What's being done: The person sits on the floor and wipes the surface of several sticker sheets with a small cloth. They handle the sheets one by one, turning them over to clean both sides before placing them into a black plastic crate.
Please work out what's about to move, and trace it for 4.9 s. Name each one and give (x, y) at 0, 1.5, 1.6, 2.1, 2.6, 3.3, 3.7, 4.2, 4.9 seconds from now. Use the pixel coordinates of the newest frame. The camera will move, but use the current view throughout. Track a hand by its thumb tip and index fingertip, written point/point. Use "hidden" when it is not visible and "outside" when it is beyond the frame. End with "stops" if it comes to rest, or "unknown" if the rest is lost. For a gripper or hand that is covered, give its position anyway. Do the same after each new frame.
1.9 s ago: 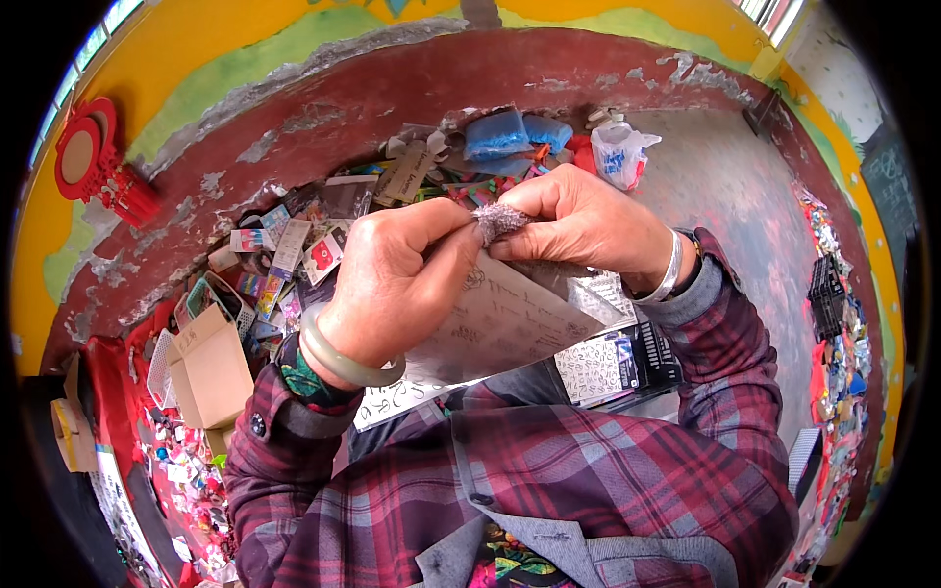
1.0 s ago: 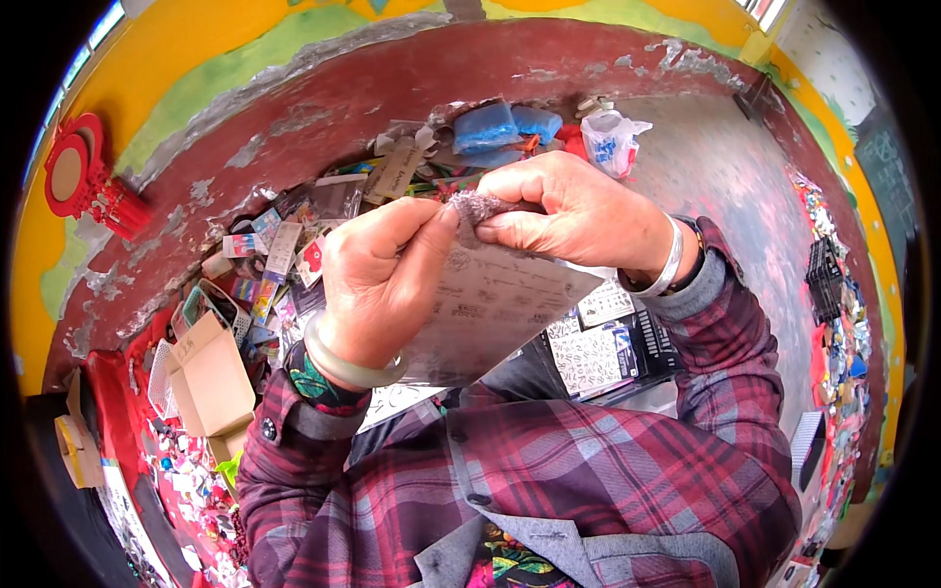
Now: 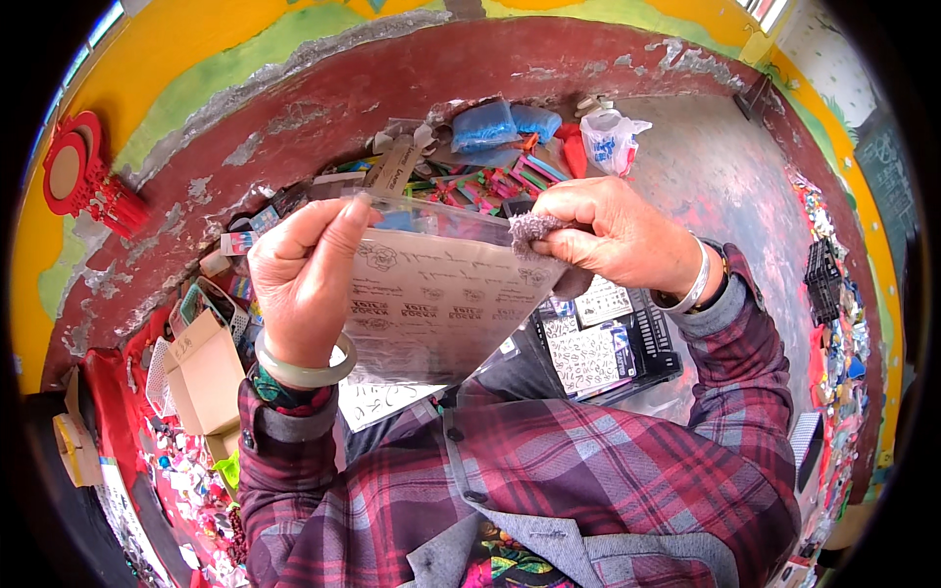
tattoo sticker sheet with small text designs: (438, 294) (471, 307) (469, 308) (338, 256) (348, 280) (355, 313) (356, 309) (355, 288) (390, 274)
small mauve cloth: (535, 232) (481, 229) (482, 230) (604, 223) (494, 231) (338, 285) (437, 257) (453, 225) (467, 245)
left hand: (356, 209)/(363, 208) (430, 226)/(428, 227) (428, 227)/(427, 228) (206, 200)/(220, 195) (231, 225)/(246, 226) (295, 251)/(345, 225) (254, 283)/(312, 239) (247, 267)/(291, 222) (358, 314)/(374, 290)
right hand: (543, 240)/(546, 239) (486, 240)/(485, 241) (490, 242)/(490, 244) (603, 160)/(592, 175) (551, 122)/(514, 134) (350, 286)/(323, 227) (425, 204)/(411, 171) (462, 170)/(422, 161) (483, 156)/(464, 168)

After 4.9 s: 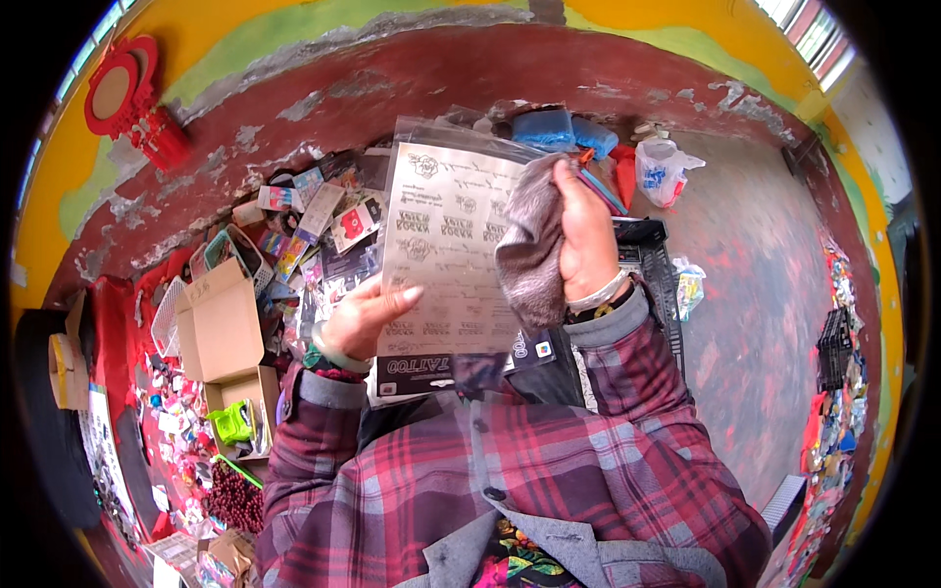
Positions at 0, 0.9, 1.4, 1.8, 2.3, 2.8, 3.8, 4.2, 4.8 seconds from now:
tattoo sticker sheet with small text designs: (453, 257) (414, 231) (387, 260) (385, 256) (356, 275) (339, 252) (400, 240) (383, 240) (349, 294)
small mauve cloth: (532, 244) (380, 281) (469, 222) (363, 325) (466, 245) (486, 280) (526, 352) (525, 356) (509, 275)
left hand: (414, 291)/(430, 270) (345, 254)/(384, 229) (319, 264)/(361, 237) (330, 275)/(370, 254) (285, 284)/(321, 253) (270, 269)/(297, 236) (333, 263)/(357, 242) (320, 260)/(342, 237) (299, 266)/(323, 271)
right hand: (565, 162)/(543, 168) (395, 328)/(378, 264) (484, 228)/(474, 192) (409, 333)/(375, 310) (496, 263)/(473, 235) (448, 334)/(424, 285) (490, 279)/(492, 324) (486, 300)/(476, 327) (508, 227)/(483, 229)

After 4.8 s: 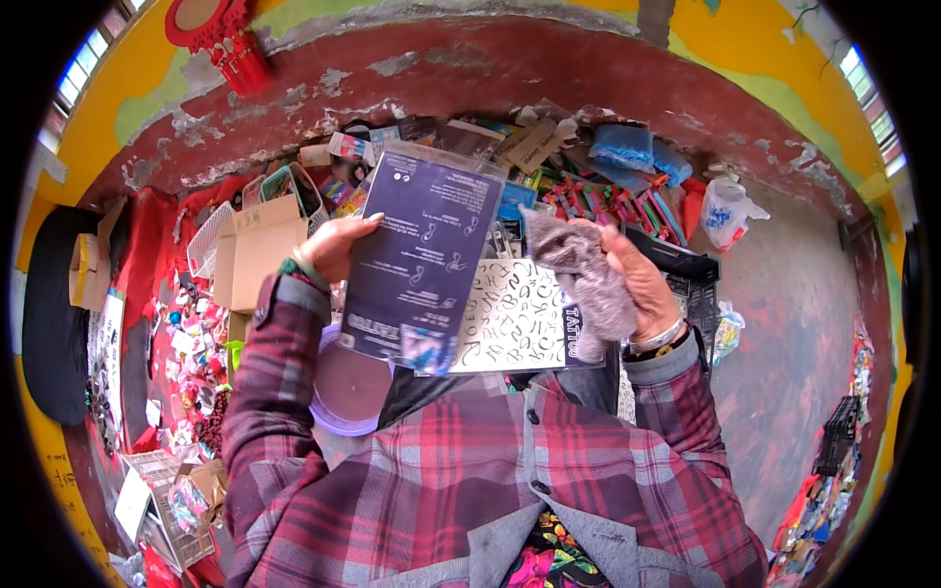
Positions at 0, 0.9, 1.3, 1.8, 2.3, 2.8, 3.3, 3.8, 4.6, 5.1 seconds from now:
tattoo sticker sheet with small text designs: (421, 256) (472, 319) (475, 314) (446, 242) (500, 191) (654, 250) (648, 390) (624, 406) (632, 389) hidden
small mauve cloth: (581, 276) (442, 273) (533, 230) (599, 255) (568, 342) (537, 335) (537, 335) (537, 335) (537, 335) (541, 306)
left hand: (376, 215)/(399, 226) (485, 218)/(491, 255) (487, 231)/(500, 253) (381, 219)/(401, 187) (425, 177)/(439, 146) (575, 201)/(587, 183) (449, 217)/(468, 214) (423, 238)/(442, 233) (379, 243)/(393, 232) (415, 295)/(418, 282)
right hand: (603, 230)/(577, 226) (479, 304)/(464, 284) (550, 260)/(541, 239) (621, 255)/(612, 236) (587, 274)/(576, 254) (706, 292)/(700, 292) (647, 412)/(646, 409) (621, 423)/(618, 421) (636, 309)/(644, 291) (568, 325)/(565, 300)

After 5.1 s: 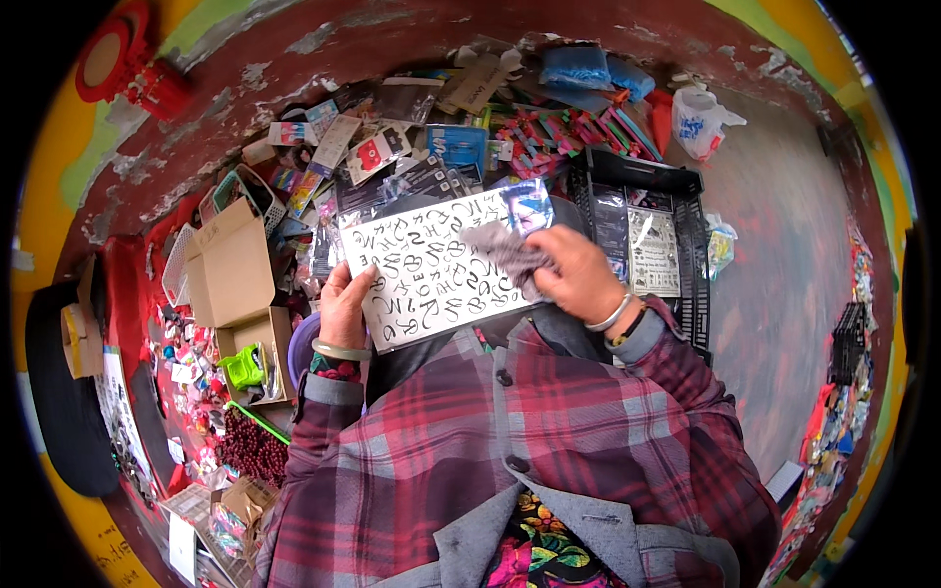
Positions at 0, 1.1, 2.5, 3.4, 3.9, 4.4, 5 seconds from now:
small mauve cloth: (507, 253) (423, 169) (396, 178) (455, 186) (369, 173) (357, 198) (521, 217)
tattoo sticker sheet with large black letters: (444, 265) (395, 274) (365, 288) (385, 256) (389, 264) (430, 288) (432, 165)
left hand: (371, 270)/(372, 256) (313, 294)/(337, 271) (293, 336)/(315, 311) (312, 299)/(335, 275) (350, 300)/(346, 249) (398, 321)/(407, 269) (402, 281)/(441, 259)
right hand: (541, 269)/(532, 242) (436, 200)/(431, 179) (415, 218)/(395, 193) (473, 206)/(460, 195) (415, 218)/(386, 187) (386, 197)/(366, 177) (531, 134)/(481, 158)

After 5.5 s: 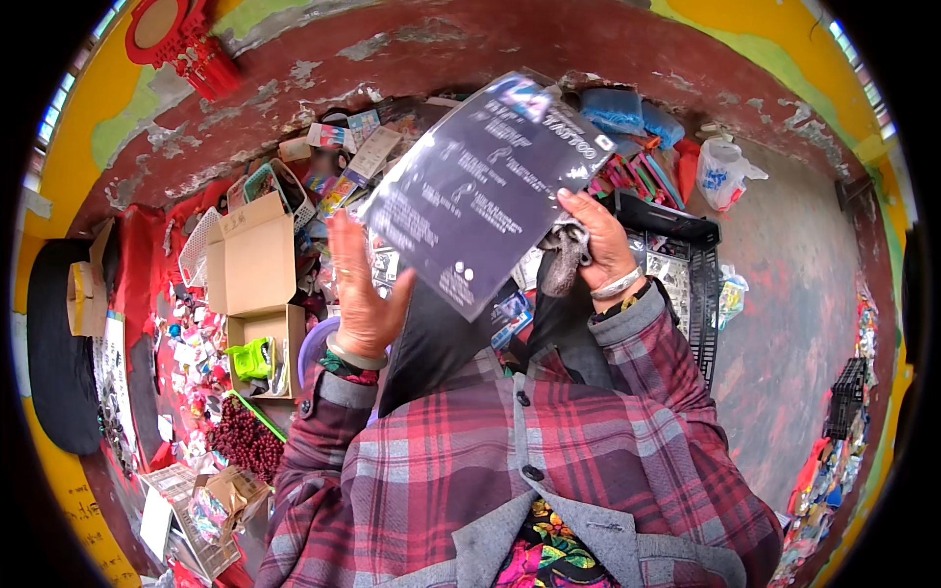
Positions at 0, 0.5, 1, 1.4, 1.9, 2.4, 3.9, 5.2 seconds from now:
small mauve cloth: (565, 253) (570, 282) (375, 270) (403, 239) (426, 208) (414, 236) (456, 212) (385, 264)
tattoo sticker sheet with large black letters: (485, 191) (480, 215) (436, 270) (428, 288) (424, 307) (423, 308) (397, 296) (447, 257)
left hand: (403, 267)/(363, 219) (412, 235)/(430, 214) (349, 297)/(377, 276) (345, 307)/(374, 290) (358, 318)/(382, 301) (349, 325)/(374, 311) (328, 336)/(348, 317) (370, 278)/(399, 260)
right hand: (564, 193)/(558, 196) (567, 231)/(553, 245) (410, 311)/(385, 279) (428, 274)/(413, 258) (436, 264)/(416, 240) (434, 263)/(415, 240) (464, 256)/(452, 225) (417, 298)/(391, 280)

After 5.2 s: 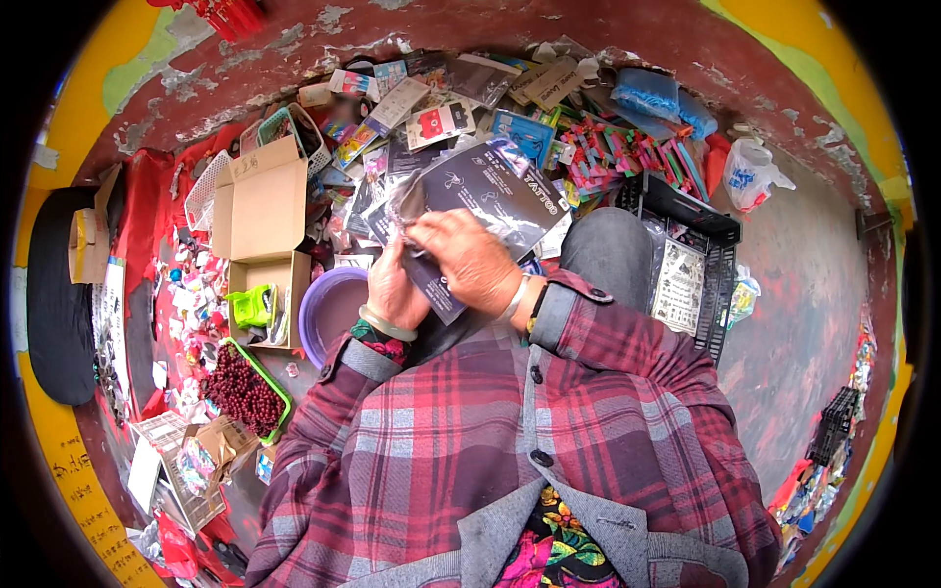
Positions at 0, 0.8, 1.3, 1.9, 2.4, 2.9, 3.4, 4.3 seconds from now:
small mauve cloth: (407, 213) (449, 222) (402, 203) (383, 214) (462, 214) (453, 238) (482, 220) (622, 164)
tattoo sticker sheet with large black letters: (473, 213) (451, 230) (473, 223) (485, 210) (467, 271) (471, 287) (443, 262) (424, 191)
left hand: (388, 227)/(422, 211) (377, 217)/(430, 199) (377, 221)/(419, 202) (419, 238)/(433, 216) (438, 258)/(441, 231) (429, 253)/(437, 230) (375, 244)/(385, 227) (309, 216)/(329, 198)
right hand: (438, 253)/(412, 231) (495, 222)/(468, 217) (433, 249)/(409, 223) (405, 236)/(382, 208) (455, 189)/(438, 181) (435, 223)/(420, 208) (477, 202)/(470, 192) (625, 127)/(607, 115)

